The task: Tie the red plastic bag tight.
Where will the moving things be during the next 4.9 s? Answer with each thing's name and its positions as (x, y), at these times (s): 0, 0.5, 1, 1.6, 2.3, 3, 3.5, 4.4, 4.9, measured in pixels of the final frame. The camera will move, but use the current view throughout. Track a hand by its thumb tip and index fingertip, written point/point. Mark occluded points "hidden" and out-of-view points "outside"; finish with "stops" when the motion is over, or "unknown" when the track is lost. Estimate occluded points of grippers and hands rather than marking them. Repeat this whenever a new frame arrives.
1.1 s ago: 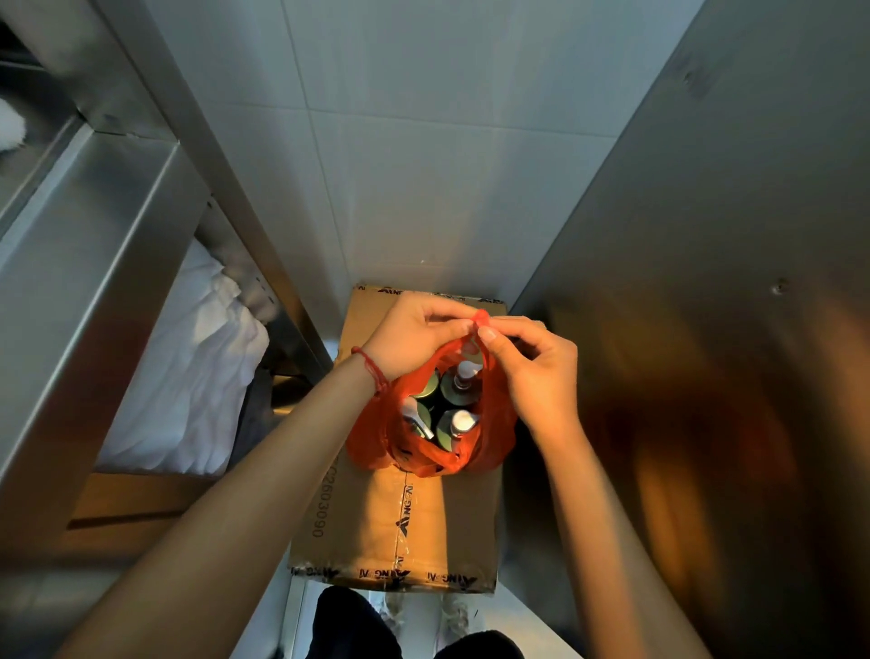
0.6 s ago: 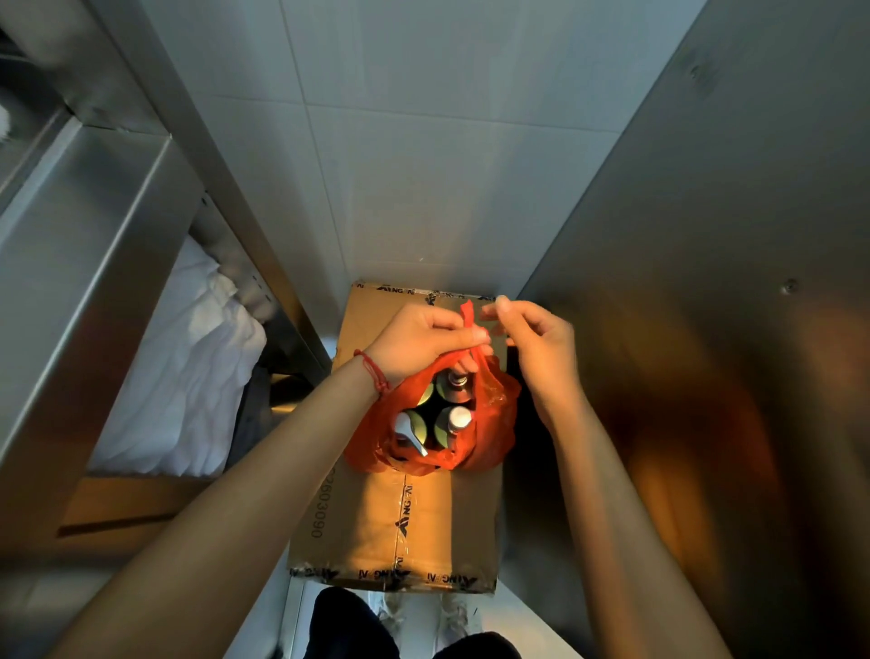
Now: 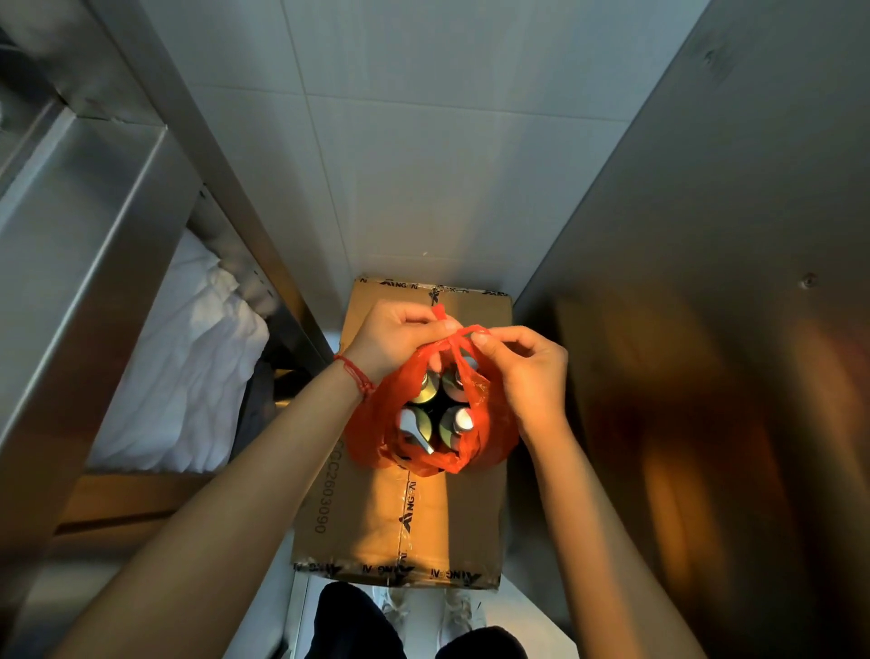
red plastic bag of bottles: (435, 405) (424, 411) (423, 408) (432, 410) (437, 400) (444, 405) (449, 417) outside outside
left hand: (454, 326)/(460, 333) (443, 327)/(450, 332) (444, 329)/(447, 325) (448, 331)/(449, 315) (368, 366)/(370, 364) (455, 335)/(459, 322) (474, 342)/(482, 326) outside outside
right hand: (472, 336)/(477, 334) (445, 361)/(448, 351) (431, 360)/(447, 375) (448, 337)/(444, 356) (534, 365)/(525, 364) (457, 319)/(458, 306) (469, 378)/(456, 341) outside outside

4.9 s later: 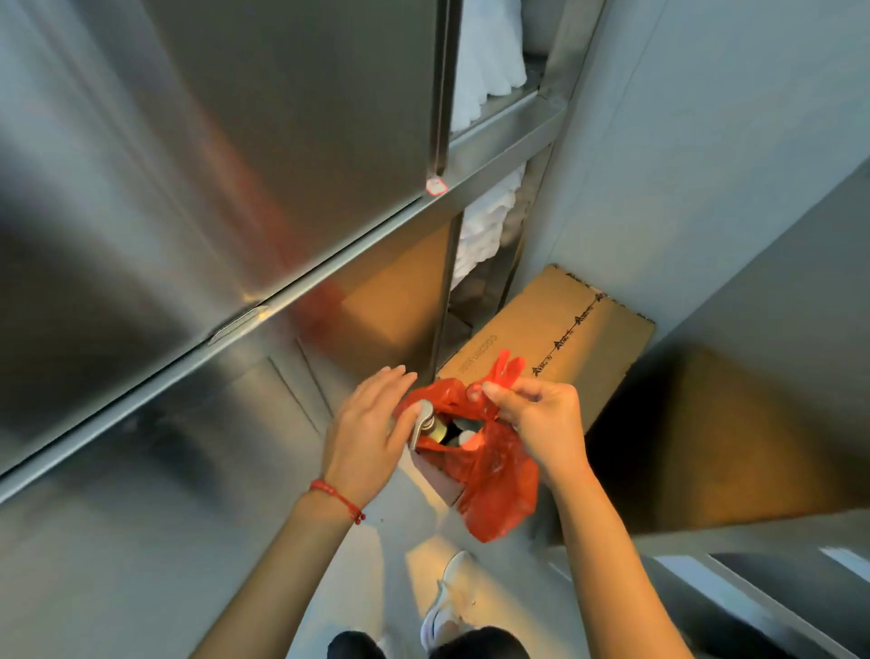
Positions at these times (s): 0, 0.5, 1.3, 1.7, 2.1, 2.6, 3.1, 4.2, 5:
red plastic bag of bottles: (472, 451) (370, 646) outside hidden hidden hidden hidden outside outside
left hand: (416, 408)/(411, 380) (268, 622)/(240, 579) unknown
right hand: (481, 384)/(478, 398) (362, 534)/(355, 551) outside unknown

